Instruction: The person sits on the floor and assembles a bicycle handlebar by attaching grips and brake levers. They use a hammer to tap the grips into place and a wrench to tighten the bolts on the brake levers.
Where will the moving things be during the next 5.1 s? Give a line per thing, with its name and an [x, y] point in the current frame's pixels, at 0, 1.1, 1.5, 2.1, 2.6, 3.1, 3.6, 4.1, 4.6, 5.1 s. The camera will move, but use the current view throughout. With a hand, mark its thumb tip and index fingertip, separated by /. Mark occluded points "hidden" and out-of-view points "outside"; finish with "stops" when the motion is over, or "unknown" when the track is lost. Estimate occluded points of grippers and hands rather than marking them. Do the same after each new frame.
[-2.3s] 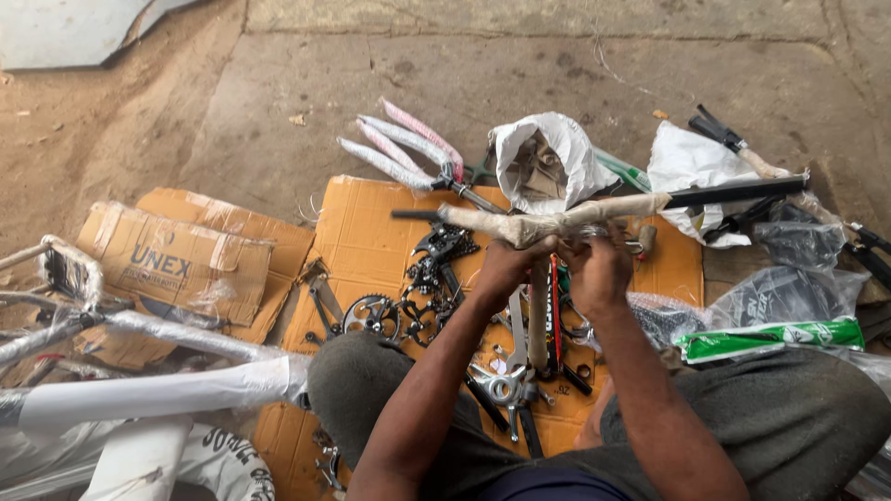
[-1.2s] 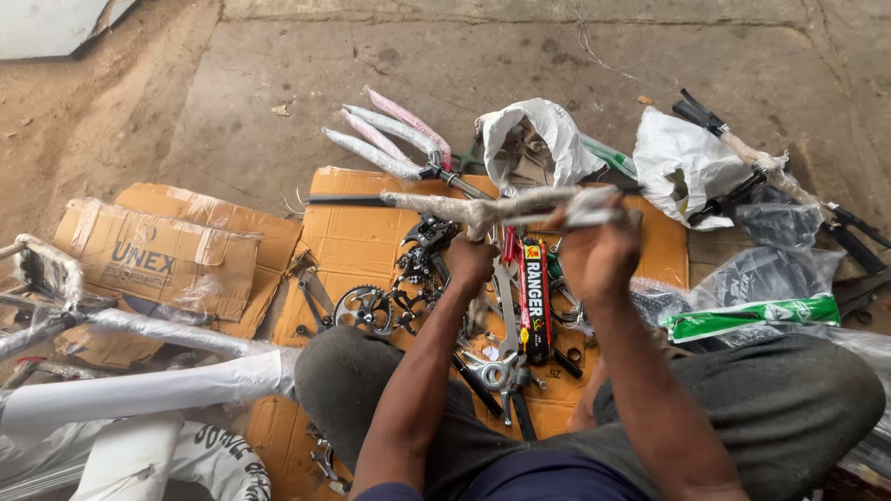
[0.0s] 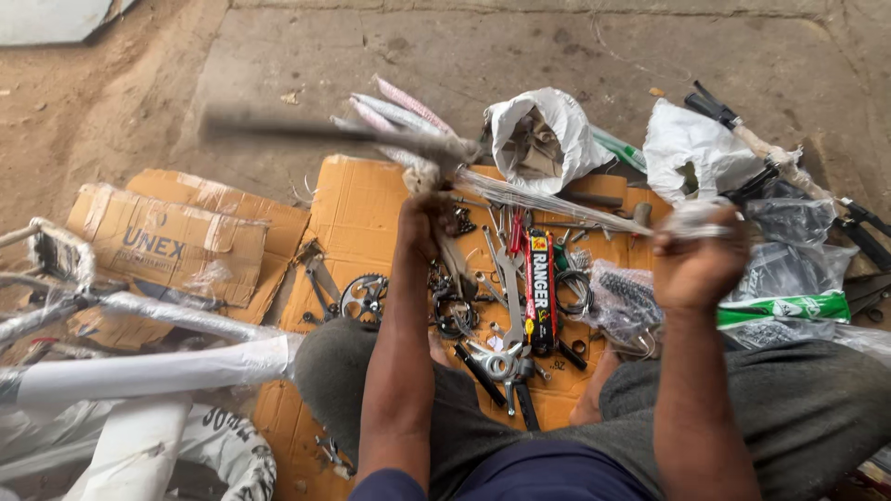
black bicycle handlebar with stem: [429, 160] [451, 175] [452, 185] [448, 189] [443, 158] [463, 179] [480, 187] [482, 209] [475, 225] [440, 214]
brown paper wrapping strip: [445, 248] [471, 241] [469, 279] [486, 246] [524, 253] [475, 213] [527, 219] [539, 228] [540, 219] [492, 260]
clear plastic wrapping film: [668, 225] [535, 244] [501, 248] [476, 319] [476, 319] [476, 319] hidden hidden hidden hidden
left hand: [439, 197]/[445, 188] [474, 191]/[463, 184] [474, 191]/[475, 182] [478, 188]/[458, 156] [405, 166]/[439, 137] [429, 173]/[464, 160] [443, 174]/[483, 183] [500, 203]/[490, 213] [476, 182]/[488, 188] [417, 173]/[424, 182]
right hand: [731, 209]/[699, 224] [467, 264]/[478, 271] [506, 240]/[504, 246] [487, 273]/[504, 259] [539, 256]/[480, 245] [505, 221]/[502, 227] [542, 201]/[533, 206] [548, 206]/[543, 214] [570, 226]/[566, 227] [536, 281]/[536, 284]

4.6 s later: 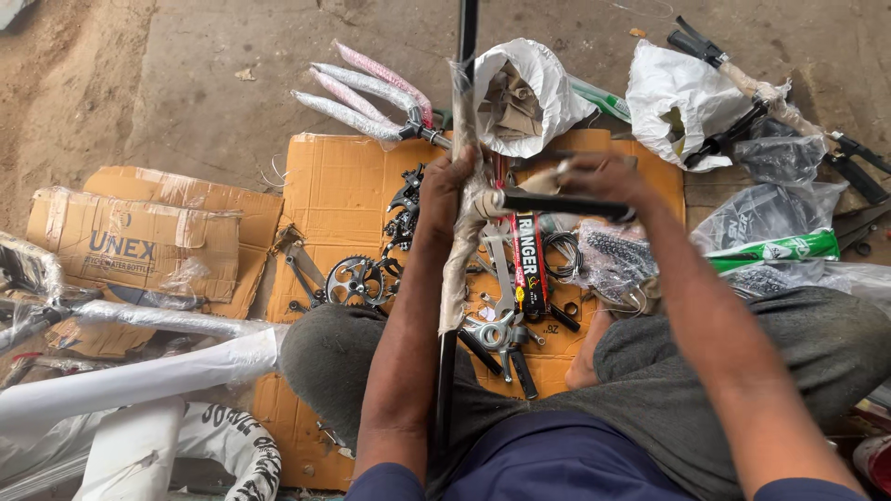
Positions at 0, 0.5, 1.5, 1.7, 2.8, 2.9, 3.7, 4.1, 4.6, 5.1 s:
black bicycle handlebar with stem: [469, 195] [432, 185] [451, 179] [454, 188] [398, 170] [391, 164] [476, 208] [485, 188] [507, 217] [539, 181]
brown paper wrapping strip: [536, 184] [489, 230] [516, 83] [516, 82] [463, 271] [463, 278] [499, 213] [450, 275] [440, 266] [504, 245]
left hand: [468, 149]/[481, 154] [404, 144]/[412, 152] [464, 166]/[468, 171] [457, 159]/[458, 167] [378, 135]/[383, 145] [351, 146]/[371, 149] [386, 169]/[435, 170] [487, 207]/[471, 207] [520, 241]/[513, 237] [564, 292]/[542, 269]
right hand: [568, 189]/[564, 190] [535, 249]/[536, 251] [537, 52]/[536, 63] [546, 44]/[542, 56] [546, 213]/[555, 229] [529, 251]/[538, 247] [491, 227]/[510, 210] [510, 220]/[539, 224] [515, 225]/[529, 236] [539, 205]/[545, 212]

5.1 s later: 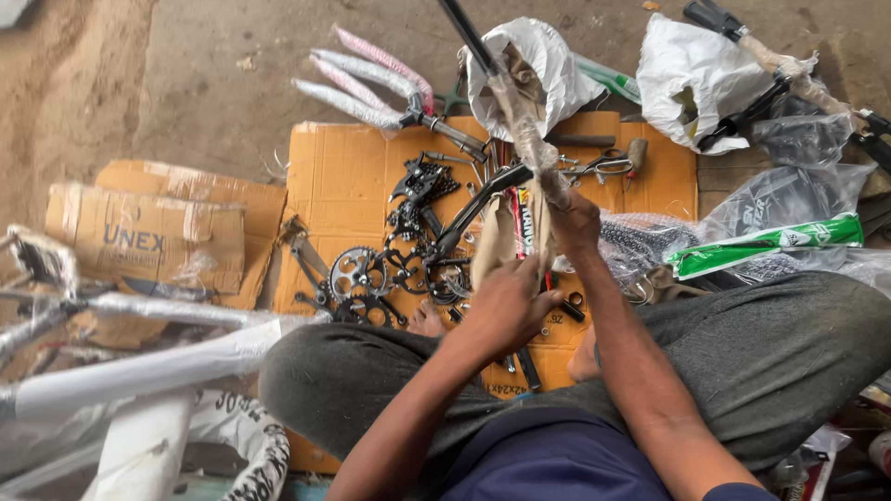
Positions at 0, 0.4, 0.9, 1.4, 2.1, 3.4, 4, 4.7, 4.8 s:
black bicycle handlebar with stem: [543, 167] [501, 202] [458, 184] [472, 178] [482, 178] [477, 172] [486, 186] [472, 185] [471, 188]
brown paper wrapping strip: [498, 244] [504, 253] [504, 236] [497, 244] [497, 267] [513, 259] [541, 262] [533, 283] [530, 297]
left hand: [560, 292]/[539, 267] [500, 221]/[477, 179] [472, 221]/[461, 216] [473, 221]/[469, 205] [486, 206]/[476, 198] [491, 170]/[484, 192] [506, 194]/[503, 204] [479, 181]/[475, 186] [476, 181]/[472, 186]
right hand: [544, 193]/[551, 200] [499, 218]/[499, 215] [484, 207]/[494, 185] [495, 187]/[495, 180] [499, 197]/[505, 194] [483, 198]/[500, 200] [502, 219]/[516, 227] [514, 224]/[516, 235] [520, 233]/[520, 237]

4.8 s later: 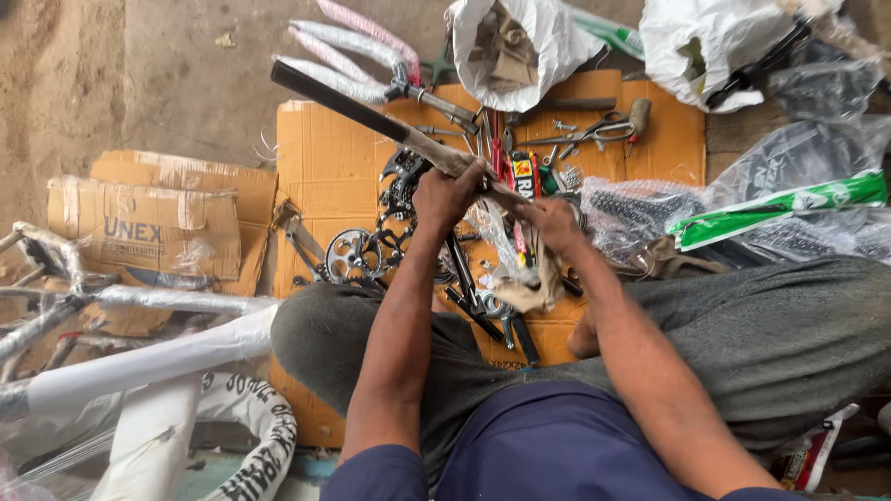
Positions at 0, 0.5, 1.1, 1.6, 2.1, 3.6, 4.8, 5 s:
black bicycle handlebar with stem: [471, 171] [391, 156] [402, 173] [396, 168] stops
brown paper wrapping strip: [536, 278] [554, 259] [525, 251] [525, 263] [496, 235] [470, 166] [519, 183] [517, 158]
left hand: [476, 160]/[472, 165] [375, 145]/[393, 150] [390, 175]/[378, 188] [522, 185]/[523, 189] [458, 150]/[465, 150] [482, 160]/[464, 161] [501, 161]/[510, 174] [493, 166]/[491, 176]
right hand: [525, 212]/[524, 216] [578, 195]/[578, 213] [521, 227]/[534, 227] [523, 208]/[519, 200] [487, 243]/[484, 223] [525, 218]/[522, 213] [514, 176]/[513, 149] [518, 149]/[523, 127]

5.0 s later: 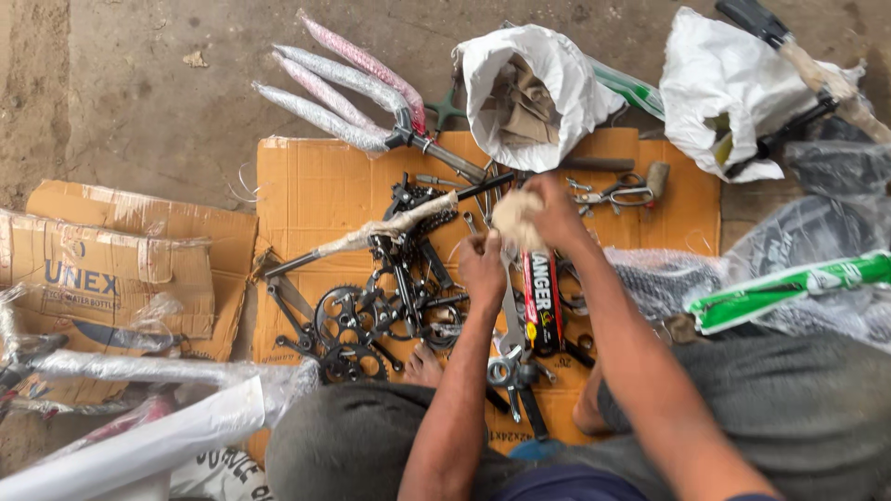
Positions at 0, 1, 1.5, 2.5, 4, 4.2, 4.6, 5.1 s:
black bicycle handlebar with stem: [387, 228] [387, 228] [387, 228] [395, 224] [433, 277] [429, 259] [437, 252] [413, 236]
brown paper wrapping strip: [517, 218] [517, 111] stops
red and black RANGER packet: [542, 292] [542, 292] [542, 292] [542, 292] [542, 292] [534, 281] [508, 272] [482, 311]
small steel spanner: hidden [481, 284] [481, 284] [485, 287] [478, 328] [478, 328] hidden hidden
left hand: [494, 233]/[489, 240] [392, 277]/[376, 279] [417, 281]/[398, 277] [376, 227]/[380, 225] [456, 268]/[442, 266] [461, 255]/[444, 259] [459, 249]/[444, 261] [441, 232]/[429, 251]
right hand: [520, 212]/[525, 187] [515, 128]/[512, 122] [497, 282]/[497, 275] [505, 296]/[499, 287] [526, 316]/[531, 290] [523, 317]/[538, 278] [517, 266]/[527, 265] [569, 242]/[572, 231]

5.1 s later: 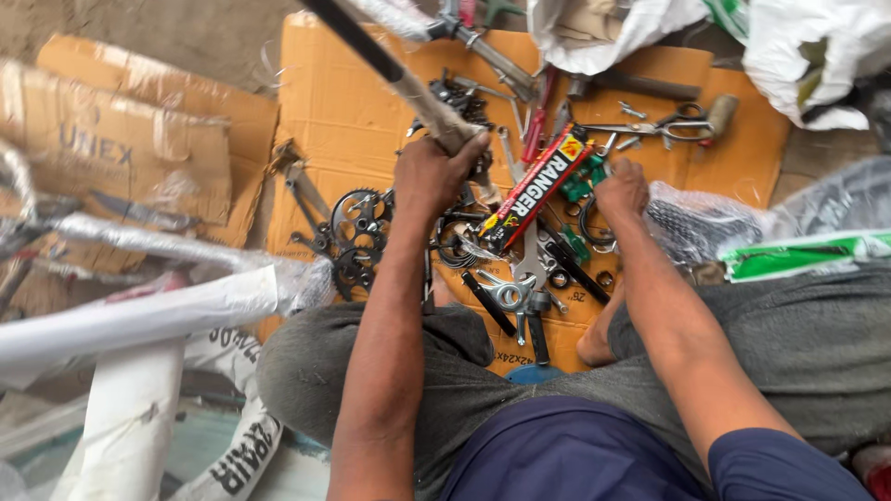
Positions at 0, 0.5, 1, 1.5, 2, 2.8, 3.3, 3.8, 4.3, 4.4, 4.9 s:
black bicycle handlebar with stem: [457, 136] [454, 136] [464, 138] [466, 138] [467, 137] [472, 144] [475, 145] [470, 141] [464, 146] [464, 145] [455, 147]
long steel ring spanner: hidden [613, 162] [587, 188] [565, 168] [531, 221] [493, 209] [484, 208] [475, 211] [567, 176] [561, 173] [551, 197]
left hand: [485, 138]/[468, 160] [483, 143]/[471, 151] [493, 139]/[475, 155] [491, 171]/[471, 155] [472, 166]/[465, 150] [481, 176]/[471, 168] [484, 170]/[473, 153] [478, 173]/[470, 156] [474, 180]/[472, 166] [474, 180]/[474, 167] [477, 157]/[467, 159]
right hand: [607, 178]/[613, 166] [613, 167]/[616, 165] [507, 170]/[514, 156] [494, 168]/[500, 155] [519, 209]/[528, 180] [491, 206]/[490, 196] [482, 210]/[477, 200] [447, 211]/[443, 194] [521, 185]/[539, 186] [524, 172]/[532, 176] [544, 204]/[550, 202]

